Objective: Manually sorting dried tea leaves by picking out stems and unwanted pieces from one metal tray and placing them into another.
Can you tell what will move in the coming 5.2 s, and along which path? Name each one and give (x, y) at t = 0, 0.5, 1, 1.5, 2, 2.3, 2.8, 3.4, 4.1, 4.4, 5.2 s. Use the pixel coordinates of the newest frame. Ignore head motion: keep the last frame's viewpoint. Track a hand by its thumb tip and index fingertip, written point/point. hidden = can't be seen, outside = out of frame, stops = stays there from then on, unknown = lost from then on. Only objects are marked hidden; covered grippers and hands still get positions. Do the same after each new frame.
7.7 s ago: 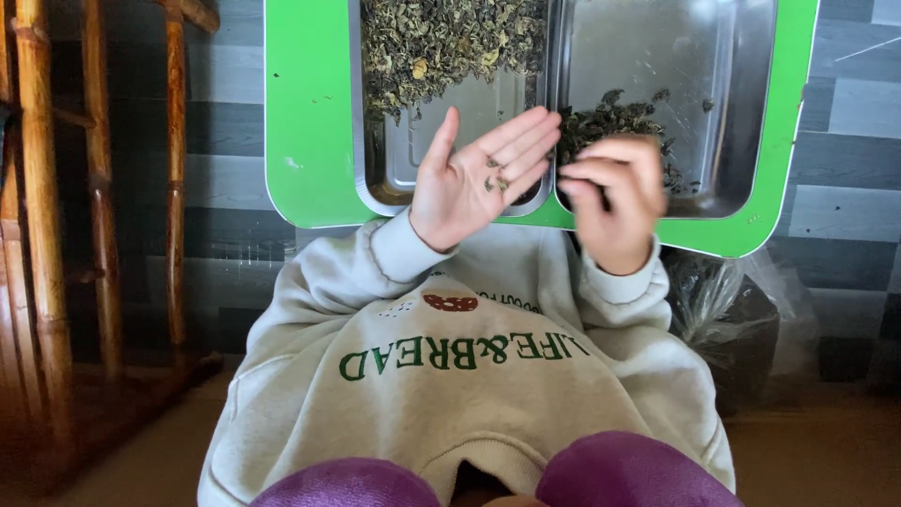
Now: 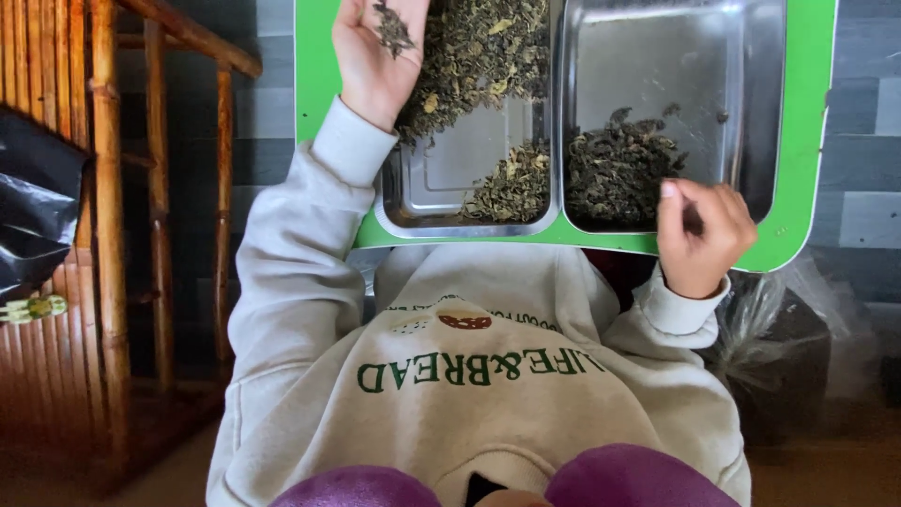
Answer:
handful of dried tea leaves: (393, 30) (464, 169) (499, 182) (469, 161) (474, 169) (475, 169) (493, 181) stops
left hand: outside (448, 116)/(489, 89) (479, 131)/(534, 110) (442, 110)/(491, 86) (439, 115)/(501, 92) (440, 118)/(500, 94) (452, 124)/(524, 106) (442, 123)/(522, 106) (432, 132)/(509, 101) stops
right hand: (672, 180)/(670, 189) (511, 169)/(519, 149) (541, 155)/(545, 151) (525, 274)/(506, 262) (505, 260)/(511, 266) (585, 227)/(600, 236) (491, 157)/(489, 139) (614, 152)/(620, 156) (495, 197)/(503, 184) (510, 189)/(506, 179) (513, 197)/(524, 184)

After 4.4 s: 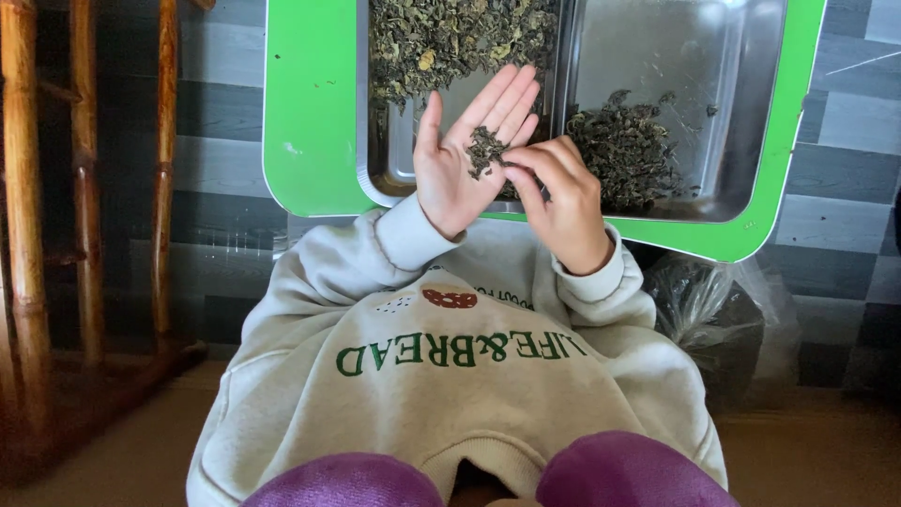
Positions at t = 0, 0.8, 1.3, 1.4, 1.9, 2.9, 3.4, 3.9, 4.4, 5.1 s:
handful of dried tea leaves: (484, 151) (488, 153) (487, 160) (487, 160) (490, 163) (495, 175) (493, 175) (491, 179) (491, 183) (500, 180)
left hand: (434, 94)/(512, 71) (433, 95)/(517, 75) (442, 103)/(523, 83) (442, 103)/(525, 84) (446, 102)/(529, 87) (443, 114)/(532, 104) (448, 117)/(530, 110) (445, 111)/(535, 104) (451, 117)/(533, 109) (458, 110)/(548, 107)
right hand: (511, 166)/(508, 155) (513, 174)/(524, 161) (503, 167)/(505, 155) (504, 167)/(507, 155) (535, 163)/(535, 162) (514, 154)/(503, 145) (506, 159)/(503, 147) (506, 157)/(508, 153) (503, 166)/(503, 158) (526, 154)/(528, 146)

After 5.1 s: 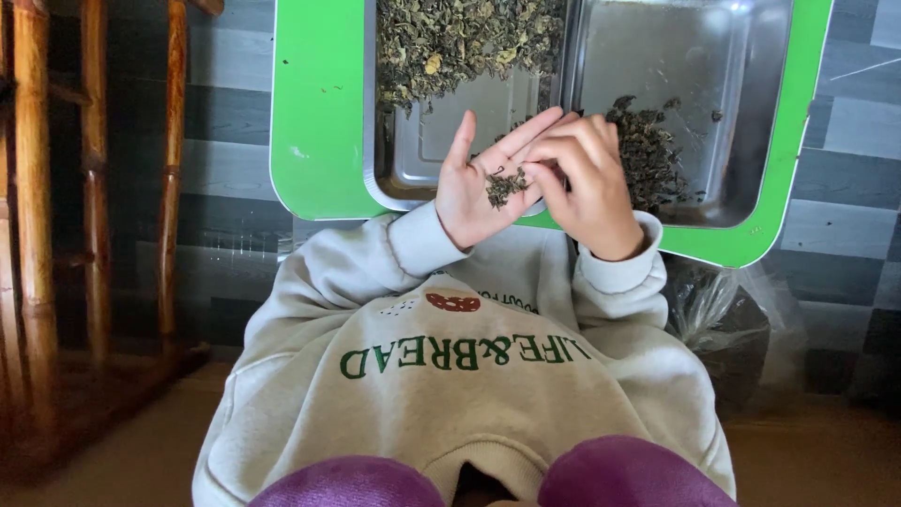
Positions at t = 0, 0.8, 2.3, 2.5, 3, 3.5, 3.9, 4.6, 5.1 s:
right hand: (531, 161)/(533, 153) (568, 173)/(573, 156) (522, 159)/(525, 154) (539, 154)/(540, 148) (566, 156)/(568, 145) (542, 186)/(552, 175) (520, 184)/(525, 180) (542, 163)/(542, 148) (534, 163)/(536, 158)

